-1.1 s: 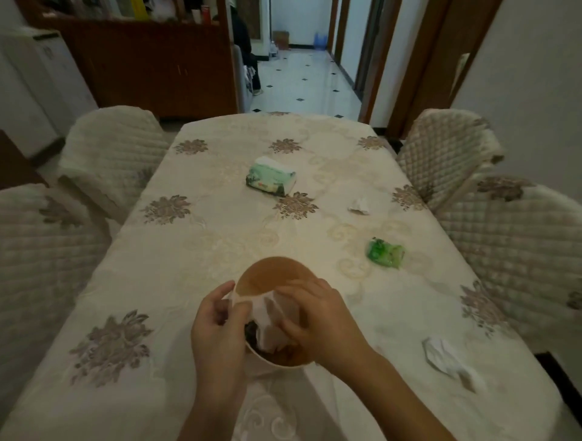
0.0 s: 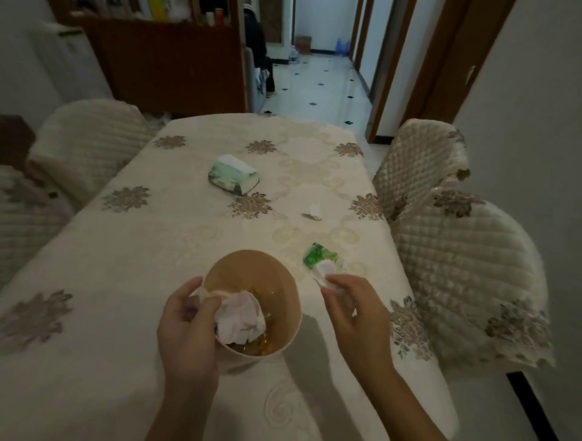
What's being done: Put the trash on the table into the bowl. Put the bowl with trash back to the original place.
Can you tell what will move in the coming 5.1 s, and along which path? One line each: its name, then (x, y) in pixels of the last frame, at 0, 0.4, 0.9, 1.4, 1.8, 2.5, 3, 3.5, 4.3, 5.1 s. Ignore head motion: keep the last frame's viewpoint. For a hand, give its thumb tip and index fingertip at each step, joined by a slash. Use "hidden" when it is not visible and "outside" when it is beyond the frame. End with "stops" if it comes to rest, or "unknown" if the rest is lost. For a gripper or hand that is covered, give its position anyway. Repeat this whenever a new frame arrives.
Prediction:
peach plastic bowl: (252, 306) (235, 307) (226, 277) (239, 272) (229, 300) (131, 379) (174, 340) (251, 262) (258, 214) (27, 428)
large crumpled white tissue: (240, 317) (217, 327) (216, 292) (232, 288) (221, 318) hidden hidden hidden hidden hidden
twisted white tissue: (326, 274) (220, 306) (214, 255) (235, 252) (197, 287) (95, 383) (135, 340) (241, 237) (256, 188) hidden
green plastic wrapper: (320, 256) (320, 256) (318, 258) (312, 259) (225, 274) (138, 397) (174, 360) (248, 278) (256, 229) outside
small crumpled white tissue: (313, 212) (313, 212) (313, 212) (313, 212) (313, 212) (313, 212) (313, 212) (313, 212) (308, 215) outside
left hand: (215, 294)/(202, 274) (201, 300)/(185, 278) (196, 271)/(180, 257) (205, 274)/(189, 261) (190, 303)/(174, 287) (72, 394)/(41, 389) (126, 351)/(100, 339) (217, 260)/(205, 245) (234, 208)/(220, 200) outside
right hand: (326, 290)/(326, 279) (251, 290)/(253, 279) (317, 267)/(324, 242) (322, 262)/(318, 250) (233, 282)/(227, 252) (256, 347)/(248, 353) (185, 287)/(179, 284) (288, 219)/(287, 207) (315, 213)/(311, 218) (29, 380)/(27, 361)

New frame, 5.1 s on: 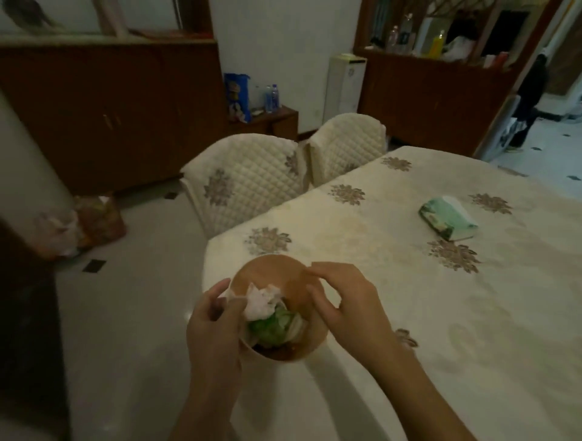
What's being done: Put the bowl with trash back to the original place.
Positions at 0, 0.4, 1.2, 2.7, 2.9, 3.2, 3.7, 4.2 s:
peach plastic bowl: (278, 307) (54, 317) (28, 158) (213, 74) (227, 72) (246, 68) (271, 73) (284, 77)
green plastic wrapper: (275, 327) (54, 336) (35, 168) (214, 77) (228, 75) (247, 70) (271, 76) (286, 78)
small crumpled white tissue: (261, 302) (32, 316) (16, 159) (211, 75) (225, 73) (244, 69) (268, 75) (282, 78)
left hand: (241, 298)/(234, 279) outside outside (206, 70)/(204, 66) (221, 69)/(219, 65) (240, 65)/(241, 64) (265, 71)/(265, 71) (279, 76)/(277, 75)
right hand: (309, 284)/(304, 271) (152, 290)/(175, 245) (96, 156)/(112, 140) (231, 78)/(242, 76) (244, 77)/(253, 75) (260, 72)/(269, 70) (280, 71)/(288, 71) (291, 75)/(293, 74)

